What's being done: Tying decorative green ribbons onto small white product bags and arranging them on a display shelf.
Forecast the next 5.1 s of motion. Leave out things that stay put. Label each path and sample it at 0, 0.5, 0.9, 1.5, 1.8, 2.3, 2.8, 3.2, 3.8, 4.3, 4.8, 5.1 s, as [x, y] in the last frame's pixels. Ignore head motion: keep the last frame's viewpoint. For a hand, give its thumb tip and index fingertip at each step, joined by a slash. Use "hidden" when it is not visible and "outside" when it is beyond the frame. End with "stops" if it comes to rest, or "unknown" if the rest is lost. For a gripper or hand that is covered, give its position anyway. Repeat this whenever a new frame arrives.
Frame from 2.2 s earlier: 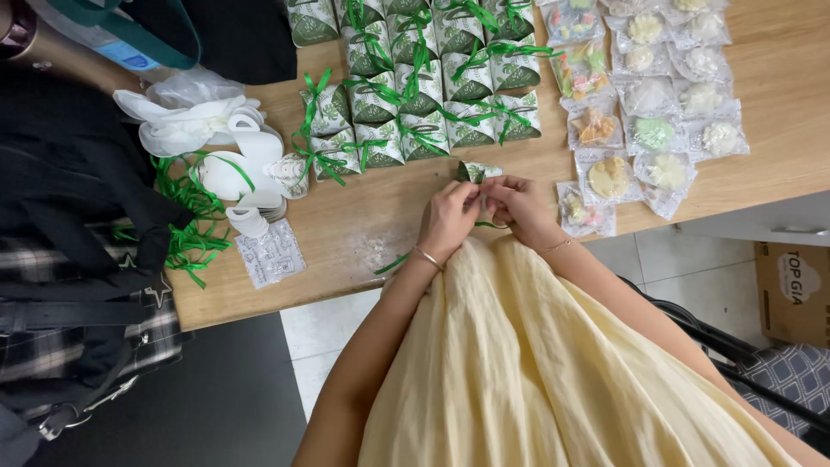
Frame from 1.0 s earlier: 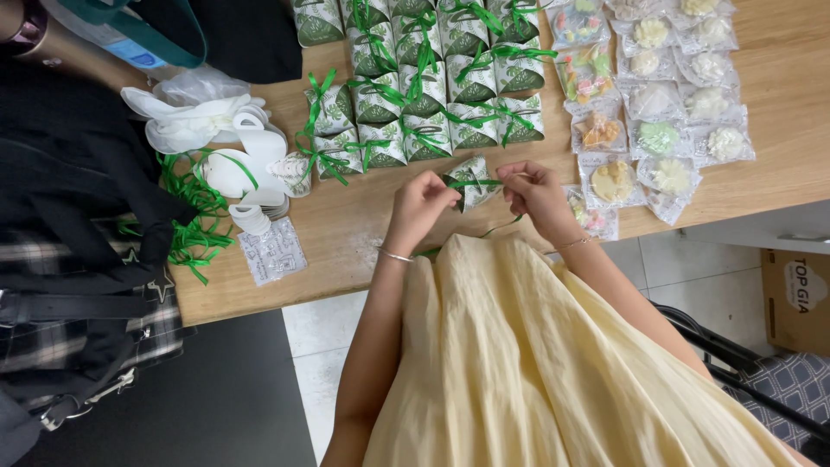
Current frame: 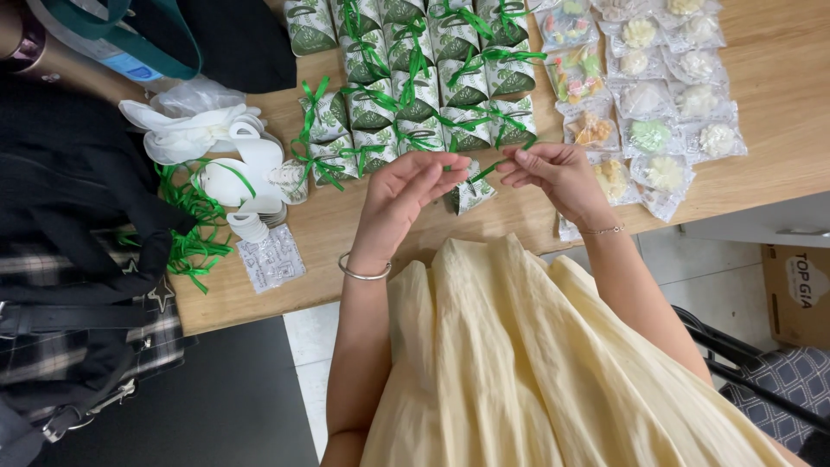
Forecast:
green satin ribbon: [481, 174] [479, 141] [480, 151] [487, 161] [473, 165] [472, 160] [480, 165] [479, 176] [485, 169] [474, 197] stops
left hand: [435, 168]/[453, 161] [478, 154]/[476, 137] [487, 136]/[484, 121] [476, 173]/[478, 150] [456, 162]/[454, 161] [446, 154]/[448, 156] [459, 174]/[443, 125] [473, 193]/[478, 165] [473, 193]/[468, 157] [468, 190]/[468, 195] [460, 190]/[464, 192] [459, 190]/[465, 193]
right hand: [523, 153]/[506, 152] [483, 159]/[481, 167] [475, 192]/[476, 193] [491, 156]/[478, 177] [487, 163]/[480, 175] [481, 171]/[487, 172] [480, 178]/[491, 179] [479, 186]/[484, 181] [480, 183]/[487, 179] [478, 205]/[467, 180] [479, 197]/[473, 187] [476, 203]/[470, 188]

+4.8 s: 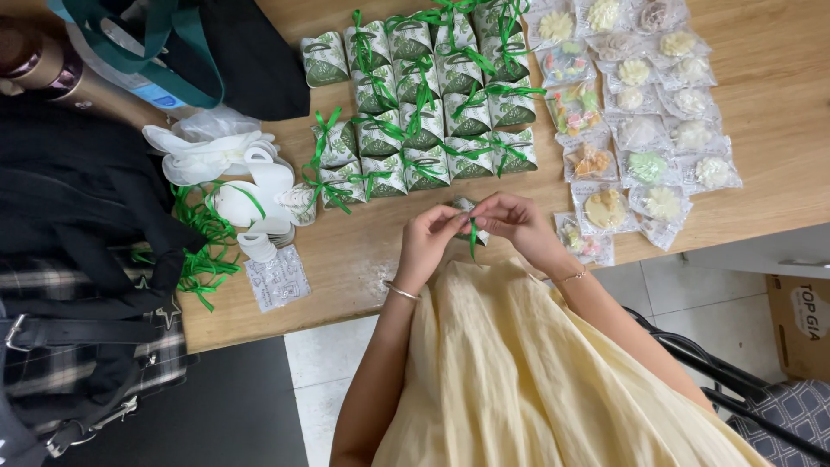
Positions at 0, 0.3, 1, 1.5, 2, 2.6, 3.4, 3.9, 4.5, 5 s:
green satin ribbon: [473, 231] [475, 229] [474, 219] [472, 218] [469, 222] [473, 228] [485, 209] [479, 191] [477, 186] [480, 195]
left hand: [462, 217]/[466, 219] [461, 217]/[467, 220] [405, 232]/[403, 236] [421, 234]/[388, 209] [452, 238]/[445, 225] [458, 244]/[459, 247] [463, 194]/[470, 185] [475, 181]/[475, 173] [474, 193]/[464, 182] [476, 202]/[472, 194]
right hand: [480, 225]/[474, 215] [478, 230]/[471, 215] [547, 190]/[539, 197] [531, 204]/[560, 182] [484, 231]/[489, 224] [493, 243]/[496, 236] [503, 195]/[487, 201] [494, 180]/[494, 178] [489, 190]/[489, 182] [488, 198]/[490, 184]

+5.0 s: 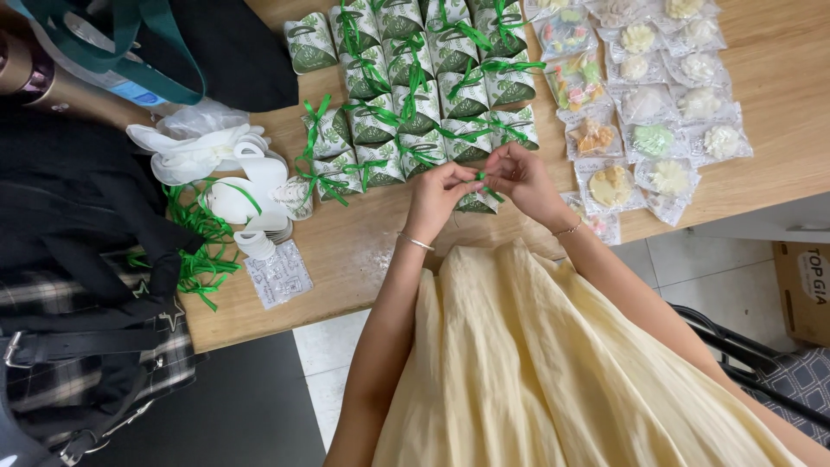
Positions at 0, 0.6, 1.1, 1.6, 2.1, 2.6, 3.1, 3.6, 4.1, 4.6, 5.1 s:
right hand: [489, 180]/[490, 165] [488, 167]/[484, 165] [487, 168]/[483, 167] [479, 172]/[478, 168] [479, 172]/[478, 167] [483, 165]/[478, 169] stops

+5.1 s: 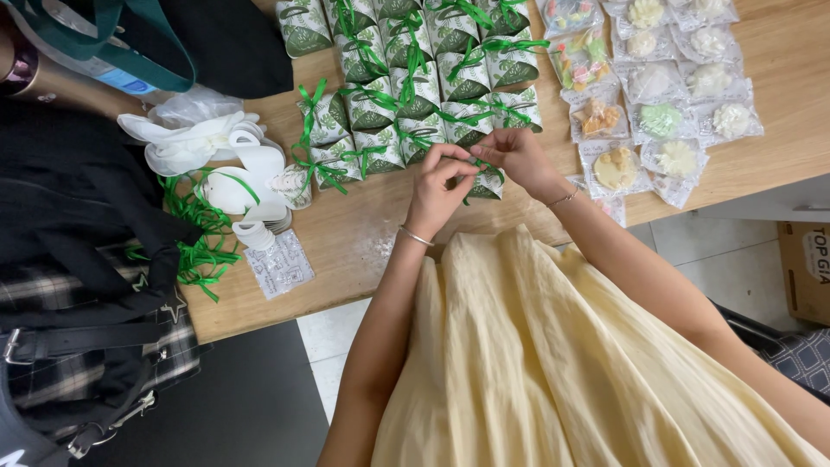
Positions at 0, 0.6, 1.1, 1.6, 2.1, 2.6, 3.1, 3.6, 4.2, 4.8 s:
green and white patterned gift box: [485, 183] [485, 182] [487, 186] [486, 184] [482, 175] [478, 176] [478, 177] [478, 178] [394, 165] [318, 66]
green satin ribbon: [482, 167] [483, 165] [479, 169] [470, 159] [480, 167] [476, 171] [476, 170] [475, 175] [377, 164] [319, 53]
left hand: [472, 174]/[471, 170] [474, 177]/[476, 167] [480, 186]/[481, 174] [482, 167]/[471, 167] [457, 184]/[461, 191] [449, 193]/[453, 199] [447, 194]/[452, 201] [474, 216]/[448, 164] [396, 195]/[368, 159] [317, 83]/[304, 43]
right hand: [478, 151]/[477, 154] [485, 141]/[476, 148] [483, 156]/[476, 159] [484, 158]/[482, 156] [498, 146]/[501, 149] [506, 141]/[507, 146] [507, 141]/[509, 147] [486, 209]/[497, 154] [451, 209]/[452, 158] [492, 217]/[488, 206]

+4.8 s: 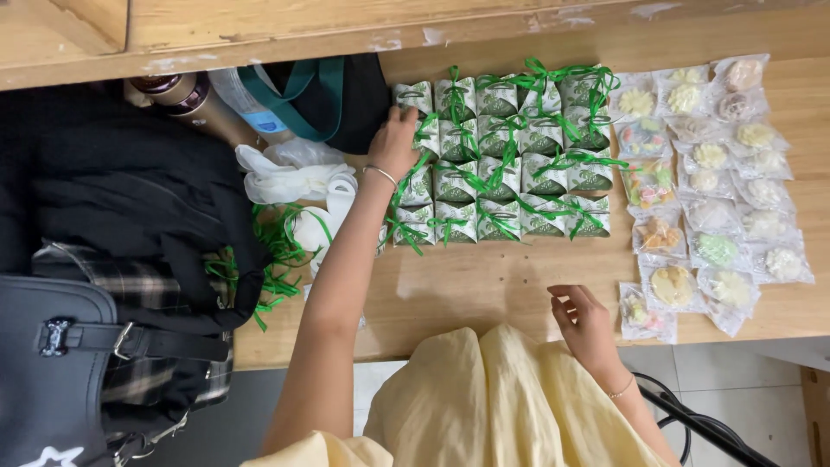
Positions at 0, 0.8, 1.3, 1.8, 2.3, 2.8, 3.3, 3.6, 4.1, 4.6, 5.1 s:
green and white patterned gift box: [412, 99] [414, 90] [483, 117] [539, 293] [544, 307] [524, 283] [500, 274] [500, 274] [500, 274] [500, 274] [507, 284]
green satin ribbon: [316, 218] [316, 218] [316, 218] [316, 218] [316, 218] [315, 209] [319, 210] [348, 214] [512, 321] [556, 350] [508, 313]
left hand: [413, 150]/[413, 117] [418, 88]/[418, 87] [471, 115]/[463, 114] [546, 276]/[543, 271] [407, 302]/[401, 294] [311, 249]/[297, 243] [301, 229]/[294, 224] [325, 242]/[317, 232] [481, 349]/[483, 340] [511, 338]/[511, 329] [510, 285]/[501, 277]
right hand: [555, 303]/[552, 291] [561, 318]/[556, 305] [561, 318]/[557, 306] [591, 307]/[582, 296] [577, 328]/[566, 309] [531, 301]/[526, 264] [515, 304]/[531, 268] [521, 305]/[546, 275] [525, 305]/[501, 297] [589, 302]/[580, 296] [520, 297]/[525, 297]

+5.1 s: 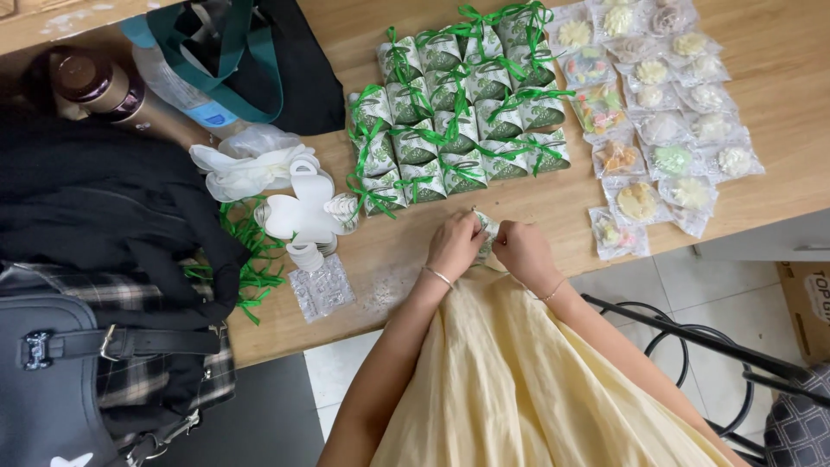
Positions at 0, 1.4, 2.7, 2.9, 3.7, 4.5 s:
green and white patterned gift box: [481, 233] [477, 214] [483, 214] [481, 217] stops
green satin ribbon: [490, 263] [490, 226] [477, 211] [477, 211] [479, 220] [489, 191]
left hand: [484, 234]/[475, 228] [469, 227]/[472, 222] [400, 210]/[411, 208] [406, 205]/[425, 190] [481, 180]/[483, 184] [488, 198]/[485, 182]
right hand: [497, 243]/[501, 242] [480, 230]/[480, 224] [529, 213]/[516, 209] [538, 213]/[518, 205] [493, 201]/[483, 200] [491, 187]/[489, 208]

